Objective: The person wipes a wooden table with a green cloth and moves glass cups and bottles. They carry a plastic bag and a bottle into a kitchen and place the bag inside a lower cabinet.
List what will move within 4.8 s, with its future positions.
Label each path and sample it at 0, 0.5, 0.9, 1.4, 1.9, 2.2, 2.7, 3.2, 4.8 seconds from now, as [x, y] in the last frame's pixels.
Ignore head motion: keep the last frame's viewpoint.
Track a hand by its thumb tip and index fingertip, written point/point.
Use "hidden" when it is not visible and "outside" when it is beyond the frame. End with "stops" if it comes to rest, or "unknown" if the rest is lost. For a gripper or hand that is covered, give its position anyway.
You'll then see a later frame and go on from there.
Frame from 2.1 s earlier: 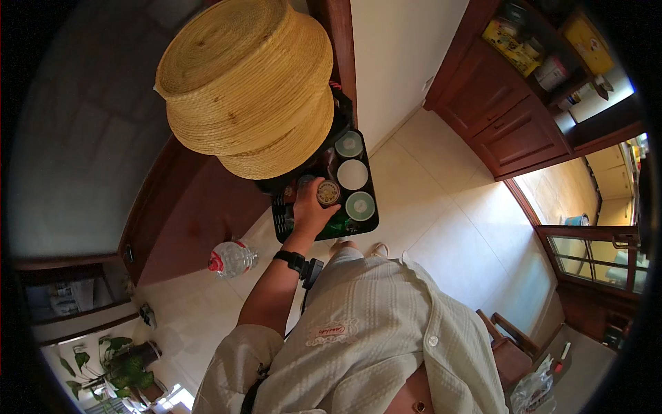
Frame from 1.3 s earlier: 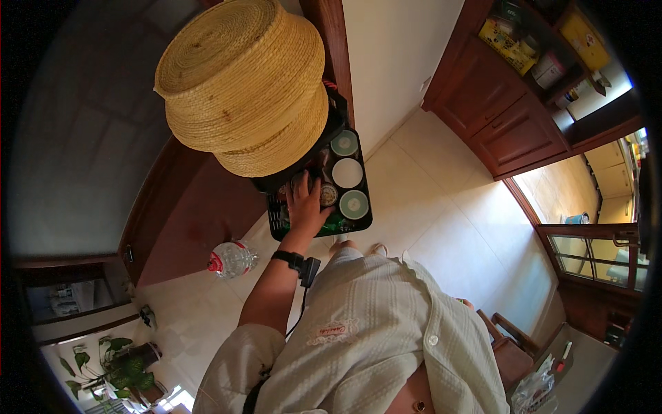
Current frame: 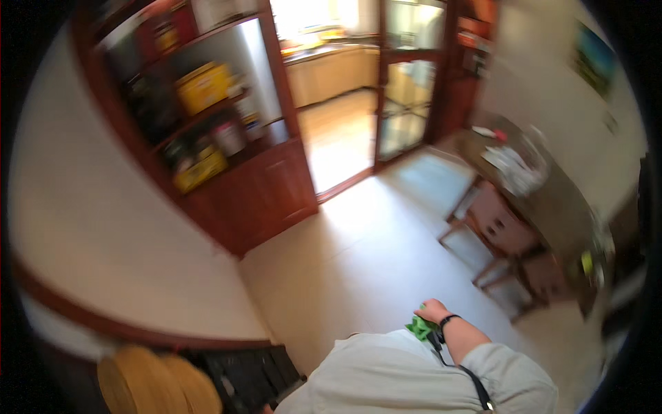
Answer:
green cloth: [419, 327] [422, 377] [437, 395] [492, 378] [536, 358] [563, 320] [570, 339] [578, 306] [555, 263]
left hand: [263, 388]/[253, 390] [281, 347]/[272, 341] [330, 342]/[323, 333] [387, 326]/[382, 319] [433, 280]/[431, 276] [505, 258]/[507, 253] [535, 271]/[538, 267] [542, 277]/[544, 270] [537, 251]/[539, 246]
right hand: [413, 311]/[421, 305] [423, 361]/[432, 360] [446, 381]/[452, 383] [508, 368]/[502, 373] [546, 353]/[544, 348] [573, 322]/[569, 317] [578, 341]/[576, 334] [580, 307]/[581, 309] [551, 265]/[560, 263]

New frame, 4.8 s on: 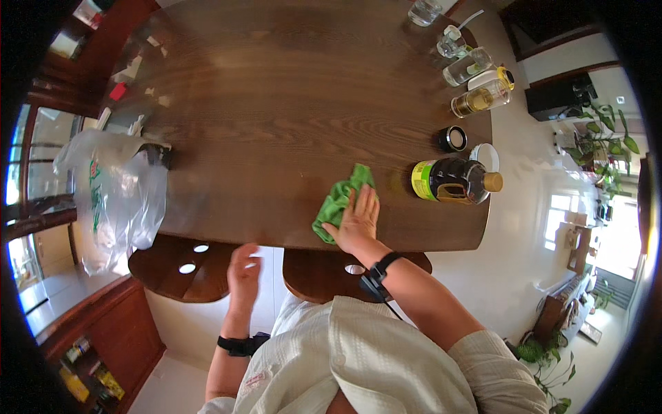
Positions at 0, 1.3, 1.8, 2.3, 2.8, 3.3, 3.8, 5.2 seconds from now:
green cloth: [340, 203] [305, 85] [333, 46] [352, 185] [375, 94] [242, 111] [306, 59] [366, 160]
left hand: [262, 260]/[262, 246] [229, 155]/[218, 139] stops
right hand: [328, 220]/[358, 186] [300, 104]/[328, 76] [323, 57]/[350, 40] [330, 206]/[368, 171] [374, 111]/[385, 91] [263, 124]/[265, 107] [304, 72]/[321, 60] [356, 170]/[370, 150]

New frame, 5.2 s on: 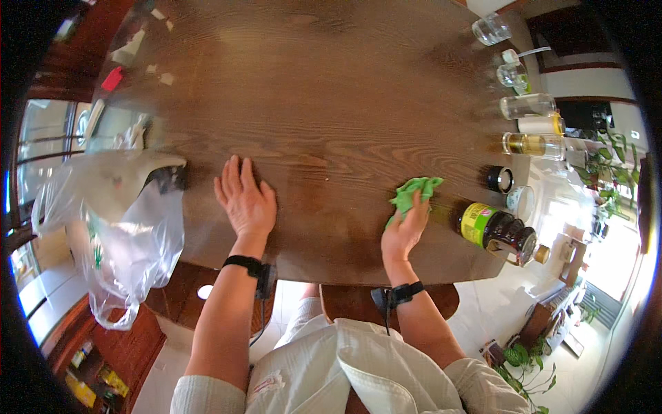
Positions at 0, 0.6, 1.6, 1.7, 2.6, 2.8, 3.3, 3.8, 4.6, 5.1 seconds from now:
green cloth: [412, 197] [362, 192] [362, 189] [363, 192] [372, 238] stops
clear plastic bag with green print: [116, 228] [116, 228] [140, 245] [137, 259] [252, 357] [272, 356] [307, 279] [373, 288] [444, 304] [428, 353]
printed snack packet: [126, 186] [126, 186] [128, 221] [116, 229] [251, 397] [274, 396] outside outside [437, 241] [439, 241]
left hand: [261, 181]/[245, 158] [252, 224]/[244, 207] [97, 205]/[93, 194] [90, 222]/[84, 203] outside outside outside unknown
right hand: [399, 205]/[417, 186] [350, 218]/[358, 187] [346, 224]/[362, 185] unknown

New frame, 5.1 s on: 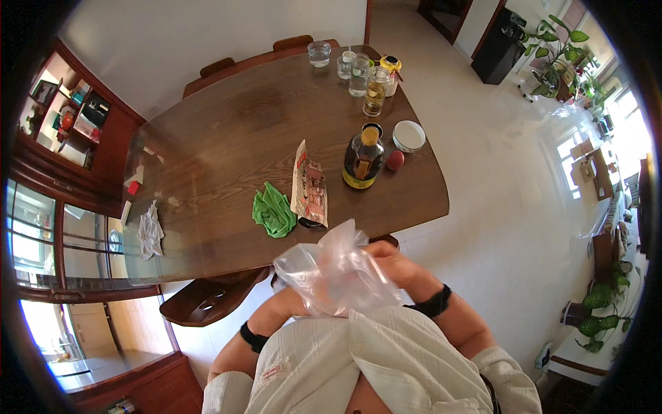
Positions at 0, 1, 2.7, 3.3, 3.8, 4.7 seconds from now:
clear plastic bag with green print: [336, 274] [280, 333] [344, 374] hidden hidden [66, 298]
large dark sauce bottle with yellow-green label: [363, 157] [383, 182] [169, 325] [181, 284] [162, 271] [49, 274]
left hand: [343, 312]/[345, 259] [277, 346]/[274, 338] [340, 377]/[344, 375] [312, 354]/[310, 346] [256, 352]/[256, 347] [59, 290]/[58, 287]
right hand: [364, 263]/[359, 271] [394, 181]/[395, 172] [177, 308]/[160, 304] [195, 264]/[185, 260] [168, 272]/[166, 267] [48, 280]/[49, 282]

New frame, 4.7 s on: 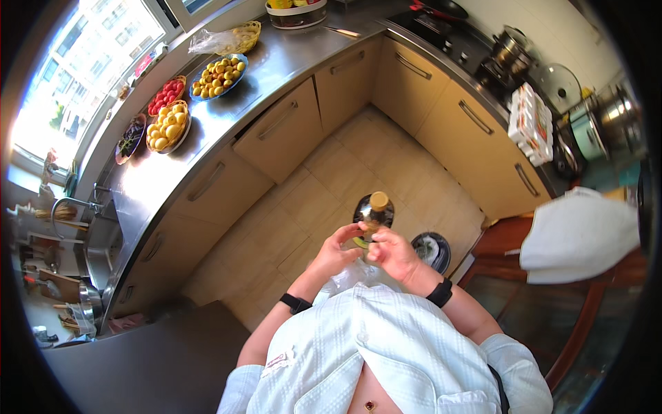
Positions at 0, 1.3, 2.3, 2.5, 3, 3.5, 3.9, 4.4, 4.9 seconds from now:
clear plastic bag with green print: [354, 275] [301, 198] [352, 157] [350, 158] [336, 151] [347, 149] [343, 151] [352, 163] [346, 170]
large dark sauce bottle with yellow-green label: [373, 215] [316, 179] [344, 142] [339, 143] [320, 141] [330, 142] [327, 143] [340, 150] [331, 159]
beige cabinet door: [346, 83] [360, 86] [381, 83] [381, 87] [381, 93] [386, 104] stops
left hand: [355, 246]/[351, 229] [316, 181]/[310, 183] [348, 145]/[348, 149] [342, 145]/[344, 150] [335, 151]/[335, 150] [344, 152]/[343, 146] [343, 153]/[342, 149] [345, 157]/[344, 155] [339, 168]/[337, 166]
right hand: [374, 234]/[364, 225] [369, 107]/[364, 102] [389, 107]/[392, 103] [390, 104]/[393, 106] [390, 102]/[396, 111] [393, 107]/[399, 115] stops

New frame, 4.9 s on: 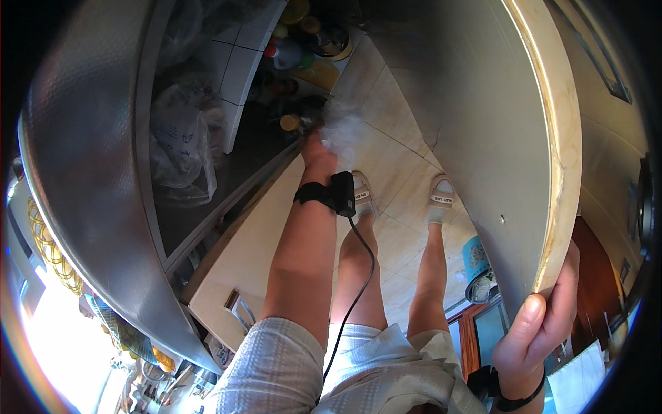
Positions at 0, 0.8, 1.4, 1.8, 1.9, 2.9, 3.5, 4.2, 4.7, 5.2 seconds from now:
clear plastic bag with green print: [343, 129] [303, 114] [303, 114] [298, 96] [299, 95] [369, 317] [447, 389] [564, 404] hidden hidden
large dark sauce bottle with yellow-green label: [303, 116] [263, 106] [265, 102] [256, 97] [256, 97] hidden hidden hidden hidden hidden
beige cabinet door: [496, 140] [499, 140] [501, 149] [499, 151] [499, 149] [410, 80] [295, 95] [295, 95] hidden hidden
left hand: [328, 134]/[322, 126] [291, 114]/[288, 110] [291, 115]/[283, 107] [299, 108]/[290, 98] [295, 108]/[287, 101] [367, 283]/[362, 244] [498, 359]/[516, 330] unknown
right hand: [538, 298]/[546, 228] [536, 307]/[562, 233] [540, 309]/[567, 240] [543, 313]/[571, 248] [542, 313]/[569, 247] [415, 263]/[441, 230] [427, 405]/[516, 367] [560, 408]/[569, 403] unknown

